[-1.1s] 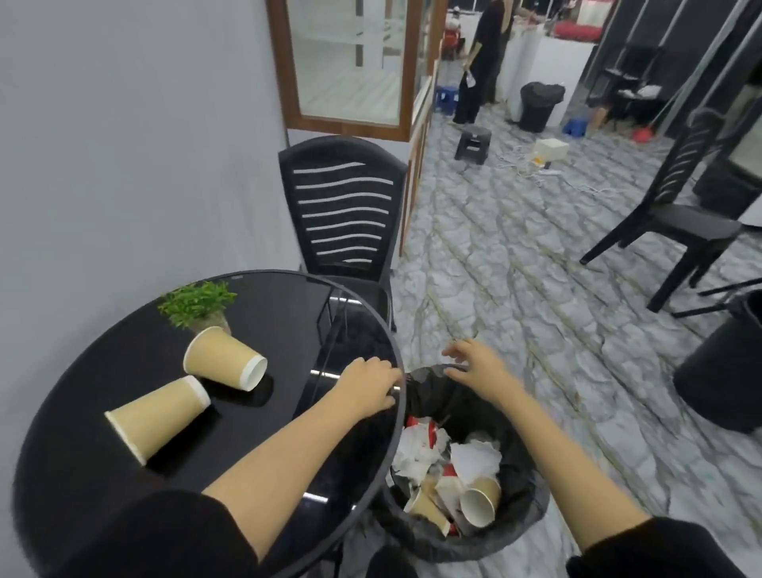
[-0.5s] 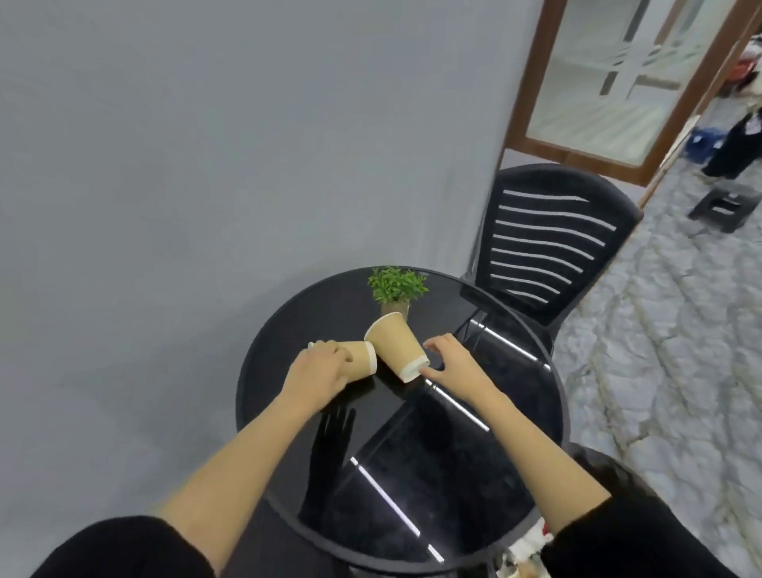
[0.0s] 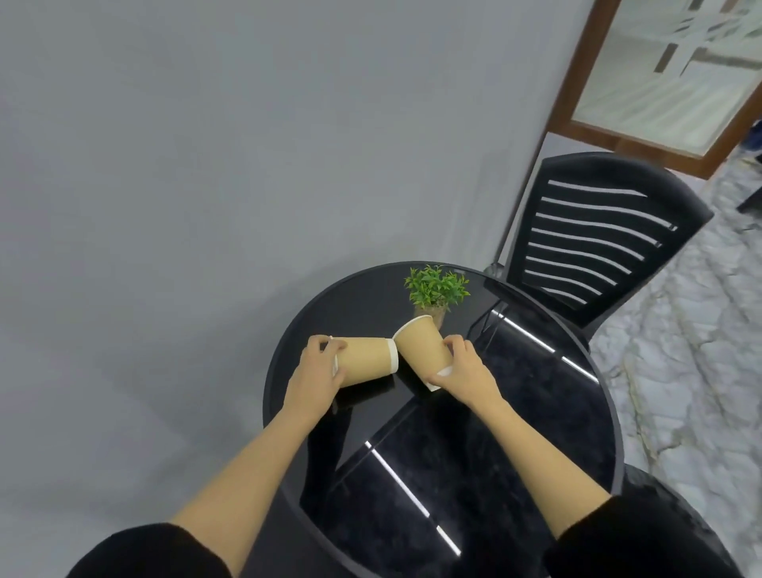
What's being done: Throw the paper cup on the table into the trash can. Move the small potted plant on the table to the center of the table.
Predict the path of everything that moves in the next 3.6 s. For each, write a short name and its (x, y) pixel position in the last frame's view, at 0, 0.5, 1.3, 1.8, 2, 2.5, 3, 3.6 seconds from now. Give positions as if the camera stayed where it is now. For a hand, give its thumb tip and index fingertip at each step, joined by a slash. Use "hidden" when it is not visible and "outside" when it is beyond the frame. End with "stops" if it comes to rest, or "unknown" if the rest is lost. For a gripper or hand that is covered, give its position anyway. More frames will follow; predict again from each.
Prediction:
brown paper cup: (362, 360) (416, 355) outside outside outside hidden hidden hidden
brown paper cup: (424, 349) (485, 356) outside outside outside hidden hidden hidden
small potted green plant: (435, 296) (435, 296) (435, 296) (435, 296) (435, 296) (435, 296) (432, 296) (451, 338)
left hand: (343, 365)/(341, 339) (408, 352)/(425, 344) outside (605, 480)/(621, 471) (516, 432)/(531, 413) (390, 429)/(386, 403) (386, 423)/(387, 425) (386, 433)/(384, 417)
right hand: (428, 377)/(445, 344) (483, 388)/(512, 354) outside (693, 507)/(723, 474) (602, 442)/(621, 405) (458, 382)/(467, 347) (416, 329)/(442, 302) (437, 362)/(451, 340)

